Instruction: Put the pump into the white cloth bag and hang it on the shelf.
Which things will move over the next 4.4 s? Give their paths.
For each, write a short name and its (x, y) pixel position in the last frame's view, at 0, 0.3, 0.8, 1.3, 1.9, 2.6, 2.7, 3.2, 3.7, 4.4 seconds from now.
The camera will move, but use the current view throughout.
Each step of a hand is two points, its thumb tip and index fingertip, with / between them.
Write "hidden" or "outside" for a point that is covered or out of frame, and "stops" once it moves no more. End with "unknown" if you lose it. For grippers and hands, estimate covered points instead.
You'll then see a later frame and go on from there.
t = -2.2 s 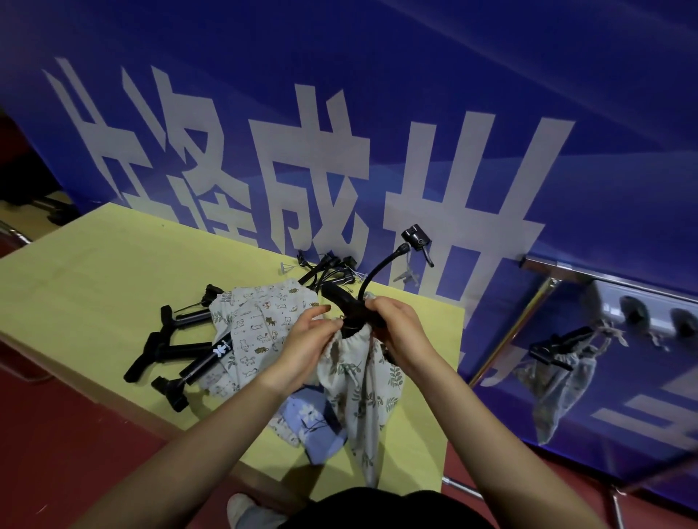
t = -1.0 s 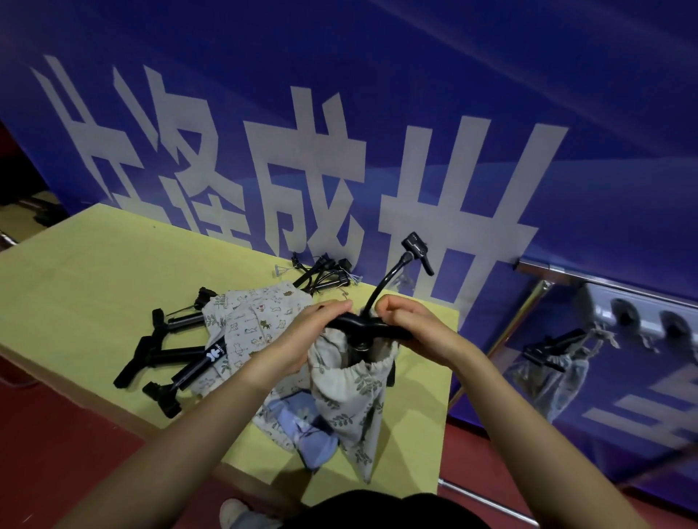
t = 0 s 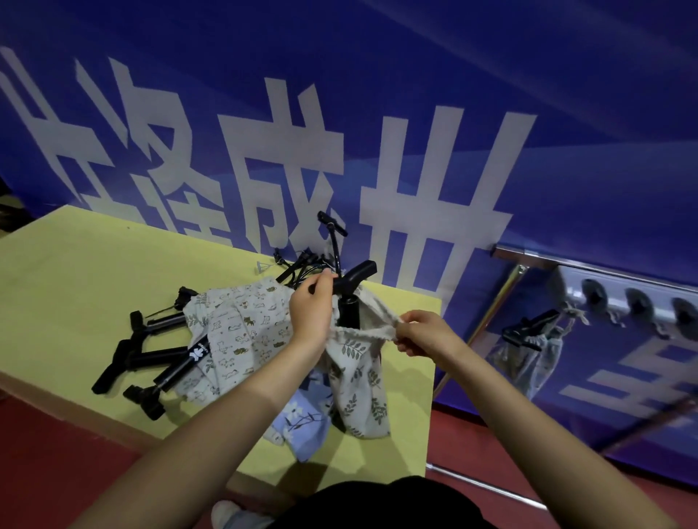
black hand pump with hose: (349, 303) (360, 302) (368, 303) (392, 320) (415, 331) (417, 332) (418, 332) (413, 308) (402, 302) (377, 311)
white leaf-print drawstring bag: (361, 371) (371, 368) (375, 368) (401, 375) (402, 373) (407, 376) (406, 377) (390, 362) (386, 359) (379, 366)
left hand: (326, 269)/(340, 275) (340, 271)/(355, 277) (353, 280)/(361, 284) (374, 306)/(384, 312) (374, 343)/(355, 354) (378, 357)/(385, 365) (378, 355)/(384, 361) (334, 298)/(337, 324) (322, 279)/(322, 285) (377, 289)/(367, 240)
right hand: (398, 334)/(394, 332) (413, 320)/(416, 314) (407, 295)/(414, 294) (399, 282)/(400, 301) (429, 297)/(440, 307) (433, 297)/(439, 307) (433, 298)/(440, 308) (439, 287)/(443, 294) (432, 284)/(431, 294) (393, 279)/(394, 301)

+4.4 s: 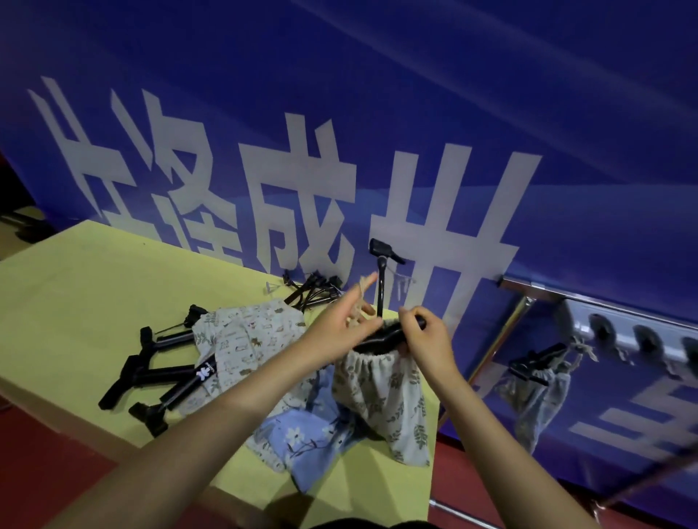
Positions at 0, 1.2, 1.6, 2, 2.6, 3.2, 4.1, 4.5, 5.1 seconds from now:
black hand pump with hose: (384, 338) (390, 338) (452, 311) (575, 329) (632, 358) (635, 394) (616, 390) (575, 386) (588, 393)
white leaf-print drawstring bag: (385, 395) (395, 400) (429, 373) (524, 413) (568, 411) (603, 459) (601, 449) (573, 442) (562, 431)
left hand: (385, 317)/(377, 269) (382, 320)/(374, 333) (442, 258)/(442, 284) (593, 282)/(603, 305) (645, 319)/(685, 332) (659, 373)/(664, 371) (668, 367)/(674, 378) (614, 359)/(629, 370) (614, 360)/(613, 378)
right hand: (401, 307)/(401, 329) (435, 312)/(428, 304) (502, 317)/(500, 308) (604, 330)/(605, 324) (677, 351)/(677, 342) (697, 364)/outside outside (644, 359)/(645, 369) (621, 361)/(625, 376)

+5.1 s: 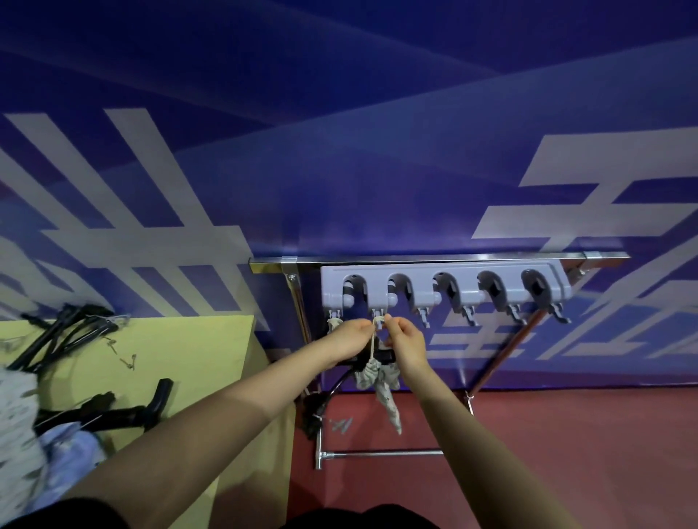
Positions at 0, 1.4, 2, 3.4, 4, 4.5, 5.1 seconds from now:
black hand pump with hose: (365, 360) (363, 381) stops
white leaf-print drawstring bag: (381, 384) (394, 388) stops
white animal-print drawstring bag: (16, 436) (16, 436) (35, 448) (57, 513) (5, 432) outside outside
left hand: (374, 322)/(378, 341) (178, 390)/(199, 389) outside outside outside outside outside
right hand: (387, 317)/(387, 335) (217, 366)/(209, 388) (4, 472)/(11, 483) outside outside outside outside

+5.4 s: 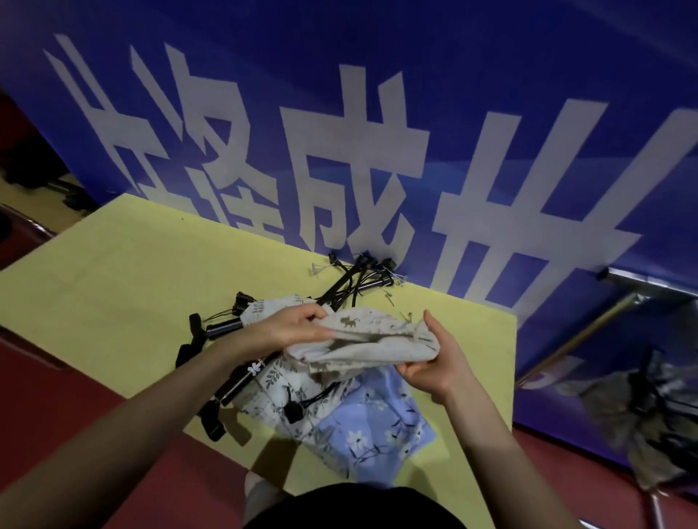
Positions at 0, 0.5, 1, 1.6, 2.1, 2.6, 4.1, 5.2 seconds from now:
white animal-print drawstring bag: (360, 344) (336, 341) (339, 348) (346, 359) (346, 359) (318, 369) (376, 412) (385, 409)
black hand pump with white logo: (245, 376) (245, 376) (245, 376) (245, 376) (245, 376) (245, 376) (245, 376) (295, 329)
left hand: (342, 337)/(332, 334) (320, 277)/(339, 295) (332, 315)/(343, 328) (335, 333)/(348, 334) (335, 329)/(347, 340) (311, 333)/(325, 345) (286, 358)/(290, 364) (295, 349)/(292, 341)
right hand: (416, 310)/(384, 326) (377, 341)/(361, 343) (419, 313)/(421, 324) (413, 318)/(417, 322) (428, 308)/(424, 319) (330, 361)/(328, 368) (385, 393)/(391, 393) (400, 337)/(398, 331)

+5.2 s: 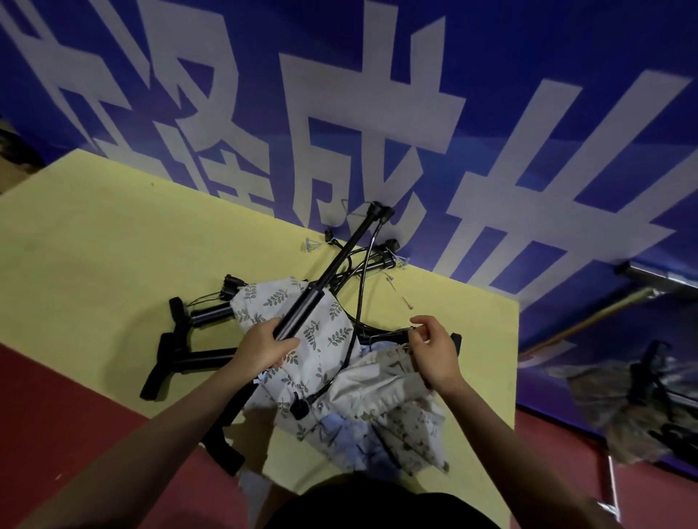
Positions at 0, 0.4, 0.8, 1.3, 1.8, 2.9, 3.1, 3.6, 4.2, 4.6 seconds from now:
black hand pump with white logo: (294, 319) (296, 327) (299, 332) (311, 338) (312, 332) (304, 340) (305, 343) (310, 342) (299, 307) (289, 296)
left hand: (296, 341)/(292, 333) (294, 341)/(292, 352) (296, 350)/(285, 366) (308, 357)/(292, 372) (311, 353)/(292, 360) (333, 333)/(307, 355) (337, 329)/(315, 357) (350, 323)/(332, 343) (329, 380)/(340, 391) (290, 320)/(309, 307)
right hand: (411, 329)/(409, 322) (426, 261)/(433, 259) (462, 227)/(467, 219) (482, 241)/(465, 247) (496, 252)/(476, 256) (444, 283)/(414, 292) (437, 285)/(408, 294) (390, 325)/(393, 316) (390, 324)/(382, 332) (384, 323)/(373, 334)

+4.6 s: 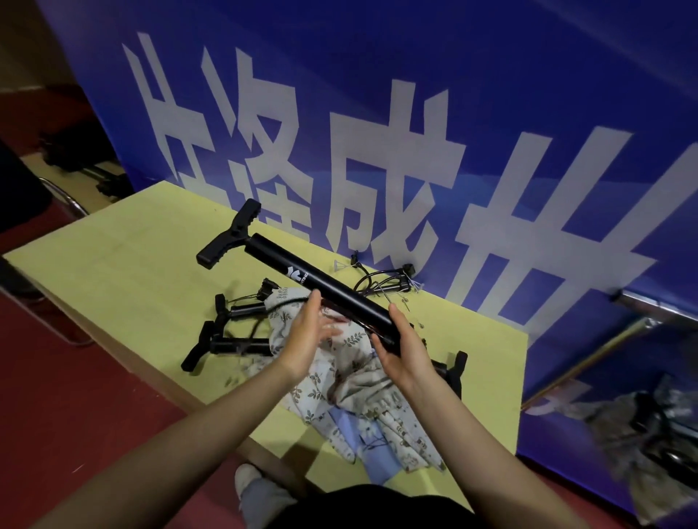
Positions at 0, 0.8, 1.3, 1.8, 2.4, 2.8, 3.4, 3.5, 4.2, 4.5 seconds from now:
black hand pump with white logo: (316, 284) (322, 333) (316, 367) (340, 367) (333, 365) (339, 385) (343, 387) (345, 388) (320, 396) (323, 403)
left hand: (316, 290)/(331, 293) (338, 259)/(347, 267) (352, 299)/(355, 314) (332, 281)/(330, 304) (364, 280)/(358, 291) (366, 300)/(368, 312) (349, 292)/(357, 293) (349, 305)/(362, 316) (374, 323)/(377, 321) (389, 331)/(390, 348)
right hand: (389, 306)/(380, 315) (392, 268)/(387, 268) (378, 299)/(372, 300) (396, 294)/(390, 298) (380, 298)/(375, 302) (392, 295)/(376, 294) (400, 301)/(395, 316) (402, 300)/(397, 316) (411, 290)/(397, 300) (417, 297)/(402, 304)

